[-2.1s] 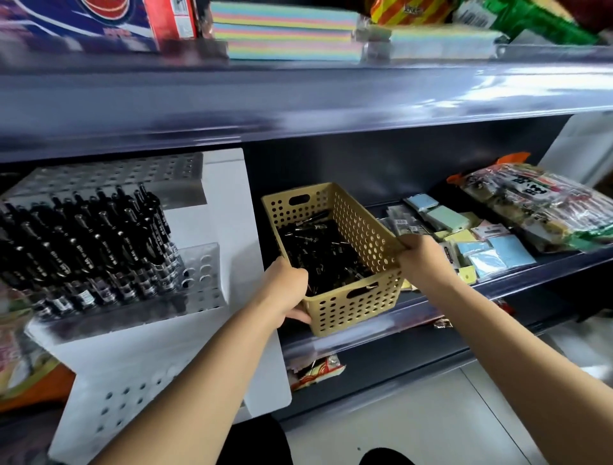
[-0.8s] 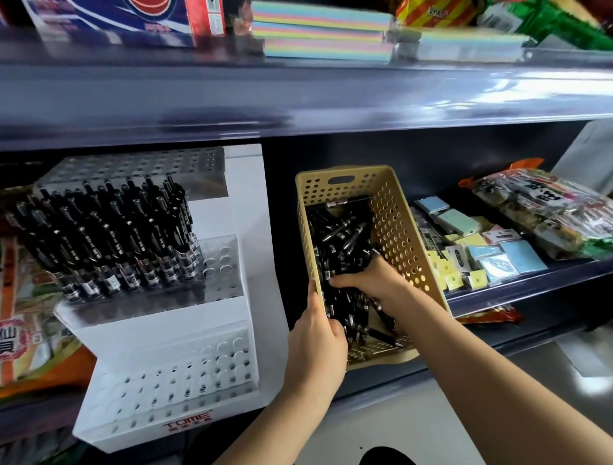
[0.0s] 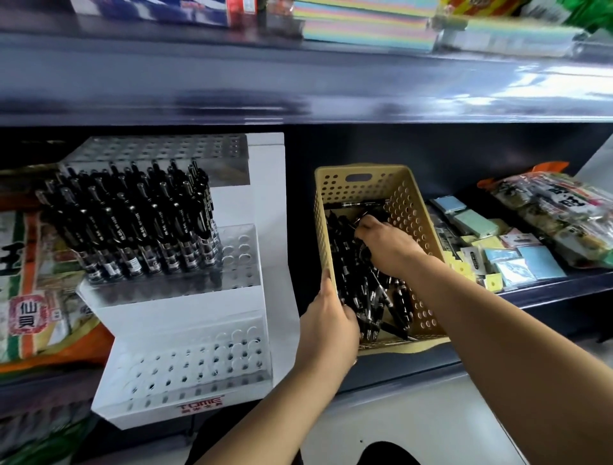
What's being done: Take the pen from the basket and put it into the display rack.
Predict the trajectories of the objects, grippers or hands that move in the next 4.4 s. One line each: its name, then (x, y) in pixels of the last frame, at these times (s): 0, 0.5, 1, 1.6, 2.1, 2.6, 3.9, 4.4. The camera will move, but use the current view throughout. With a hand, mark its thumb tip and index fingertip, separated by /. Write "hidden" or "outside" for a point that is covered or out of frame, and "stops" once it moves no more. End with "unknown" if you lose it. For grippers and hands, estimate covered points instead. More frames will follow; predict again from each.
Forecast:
tan perforated plastic basket: (375, 257) (375, 255) (381, 256) (369, 254) (363, 251) (354, 240) (349, 252) (349, 252)
bunch of black pens: hidden hidden hidden (393, 243) (431, 243) (413, 262) (213, 291) (148, 281)
black gel pen: hidden hidden hidden hidden hidden hidden (260, 274) (201, 269)
left hand: (340, 299)/(327, 256) (339, 297)/(321, 257) (337, 296)/(325, 261) (337, 291)/(321, 257) (329, 264)/(322, 258) (344, 244)/(318, 222) (241, 321)/(242, 327) (173, 318)/(184, 317)
right hand: (382, 248)/(352, 230) (410, 279)/(361, 249) (378, 295)/(395, 248) (375, 232)/(378, 224) (431, 206)/(428, 209) (405, 227)/(401, 228) (254, 302)/(253, 314) (210, 275)/(205, 289)

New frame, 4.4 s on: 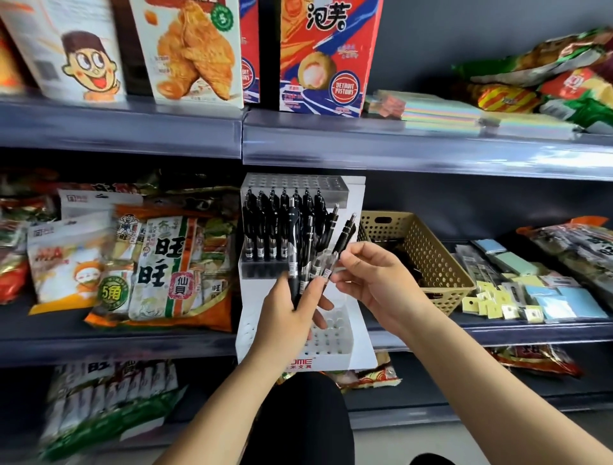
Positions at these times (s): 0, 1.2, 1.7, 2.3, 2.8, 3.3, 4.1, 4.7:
bunch of black pens: (305, 254) (268, 249) (282, 251) (306, 260) (265, 249) (261, 253) (267, 253) (281, 251)
black gel pen: (337, 249) (329, 225) hidden hidden hidden hidden hidden hidden
black gel pen: hidden hidden (301, 246) (323, 265) (340, 209) (331, 229) (331, 228) hidden
left hand: (319, 276)/(320, 279) (283, 268)/(280, 279) (298, 274)/(294, 283) (319, 282)/(321, 282) (285, 271)/(288, 275) (281, 272)/(282, 276) (289, 272)/(290, 279) (295, 273)/(300, 288)
right hand: (340, 254)/(342, 259) (340, 219)/(331, 223) (334, 223)/(327, 225) (325, 251)/(330, 255) (348, 189)/(355, 191) (334, 226)/(335, 232) (337, 218)/(335, 224) (301, 258)/(300, 260)

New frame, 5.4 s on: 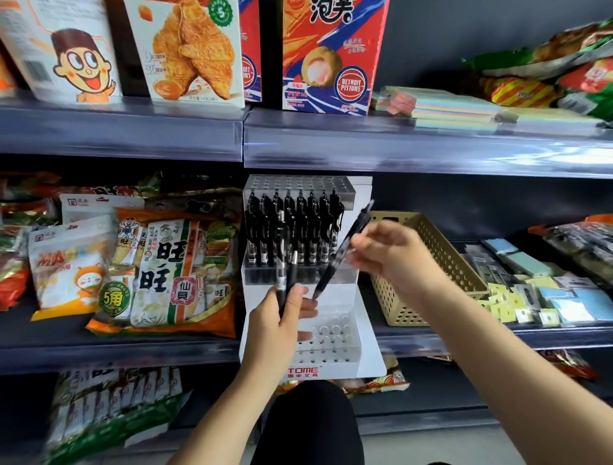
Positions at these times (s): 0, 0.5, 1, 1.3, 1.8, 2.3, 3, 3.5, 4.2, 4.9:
bunch of black pens: (284, 262) (271, 256) (278, 263) (282, 266) (266, 261) hidden hidden hidden hidden hidden
black gel pen: (343, 250) (344, 219) (336, 234) hidden hidden hidden hidden hidden hidden hidden
black gel pen: hidden hidden hidden (297, 300) (296, 287) (344, 295) (360, 214) (338, 236) hidden hidden
black gel pen: hidden hidden hidden hidden hidden (300, 281) (276, 278) (268, 265) (264, 248) (265, 249)
left hand: (301, 285)/(309, 293) (282, 277)/(290, 268) (288, 278)/(294, 282) (295, 282)/(306, 293) (279, 276)/(293, 277) (307, 301)/(319, 315) (284, 294)/(296, 291) (274, 284)/(291, 285) (273, 264)/(287, 264) (273, 266)/(287, 265)
right hand: (352, 241)/(354, 243) (349, 207)/(353, 210) (337, 230)/(345, 229) (326, 263)/(324, 264) (315, 317)/(307, 313) (349, 293)/(352, 264) (374, 202)/(370, 201) (343, 228)/(342, 232) (348, 180)/(342, 180) (332, 187)/(335, 195)

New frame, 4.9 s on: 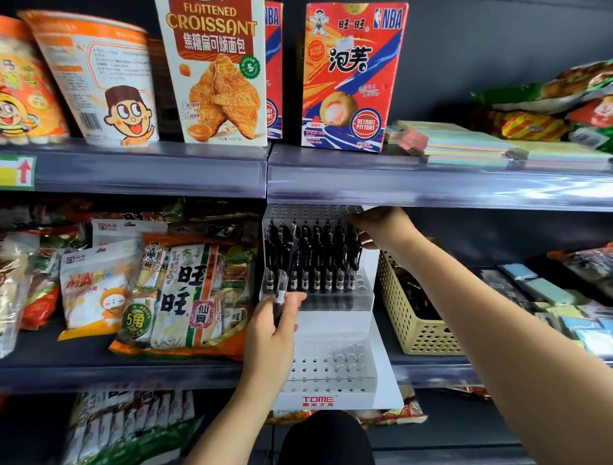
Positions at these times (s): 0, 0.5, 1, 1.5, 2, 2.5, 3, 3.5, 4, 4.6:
tan perforated plastic basket: (431, 297) (431, 297) (431, 297) (431, 297) (431, 297) (431, 297) (442, 296) (463, 320) (470, 322) (463, 326)
black gel pen: (284, 278) (314, 285) (399, 254) (368, 239) (361, 251) stops
left hand: (291, 294)/(304, 293) (319, 305)/(334, 315) (342, 330)/(333, 304) (300, 314)/(300, 296) (296, 311)/(296, 296) (332, 321)/(340, 313) (396, 341)/(406, 333) (435, 331)/(413, 318) (419, 371)/(406, 325) (420, 387)/(407, 335)
right hand: (347, 217)/(350, 224) (348, 259)/(343, 259) (404, 248)/(401, 258) (368, 227)/(373, 230) (364, 249)/(362, 256) (412, 285)/(412, 288) (465, 326)/(441, 312) (496, 380)/(466, 362) (485, 416)/(453, 394) (437, 340)/(458, 336)

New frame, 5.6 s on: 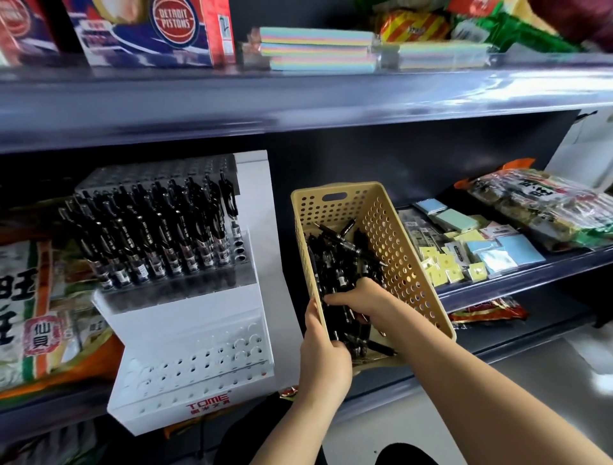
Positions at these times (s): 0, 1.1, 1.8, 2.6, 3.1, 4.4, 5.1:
tan perforated plastic basket: (366, 273) (344, 248) stops
bunch of black pens: (347, 292) (382, 227) (307, 321) (247, 316) (223, 305) (147, 312) (171, 308)
black gel pen: hidden hidden hidden (300, 323) (246, 306) (227, 215) (213, 213)
left hand: (328, 344)/(313, 292) (314, 257)/(310, 247) (304, 287)/(315, 285) (277, 322)/(278, 334) (256, 332)/(253, 328) (170, 319)/(174, 334) (196, 314)/(207, 321)
right hand: (322, 299)/(340, 302) (368, 214)/(365, 217) (296, 332)/(278, 304) (287, 289)/(265, 291) (250, 284)/(235, 288) (232, 216)/(239, 218) (193, 290)/(191, 299)

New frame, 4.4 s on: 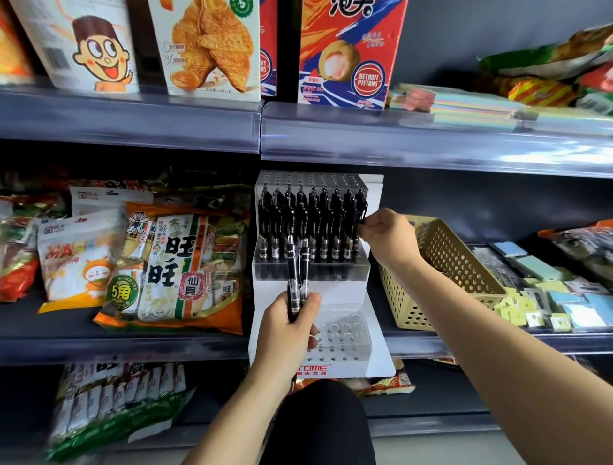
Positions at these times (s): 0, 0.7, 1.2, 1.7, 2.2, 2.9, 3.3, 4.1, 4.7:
bunch of black pens: (298, 283) (317, 283) (310, 290) (280, 282) (274, 282) (289, 281) (308, 290) (290, 287) (275, 285)
black gel pen: hidden (332, 274) (342, 287) (392, 208) (362, 227) (363, 225) (363, 225) hidden hidden
black gel pen: hidden hidden hidden hidden hidden (303, 317) (318, 300) (385, 211) (363, 233)
left hand: (314, 292)/(314, 304) (338, 292)/(340, 300) (332, 295)/(339, 302) (301, 283)/(312, 286) (297, 282)/(303, 292) (309, 288)/(317, 288) (328, 293)/(329, 296) (310, 295)/(318, 279) (297, 296)/(305, 280)
right hand: (357, 224)/(362, 226) (337, 273)/(331, 280) (341, 277)/(347, 284) (406, 188)/(407, 192) (361, 222)/(365, 226) (367, 238)/(367, 238) (316, 295)/(325, 288) (398, 194)/(397, 188) (368, 223)/(367, 226)

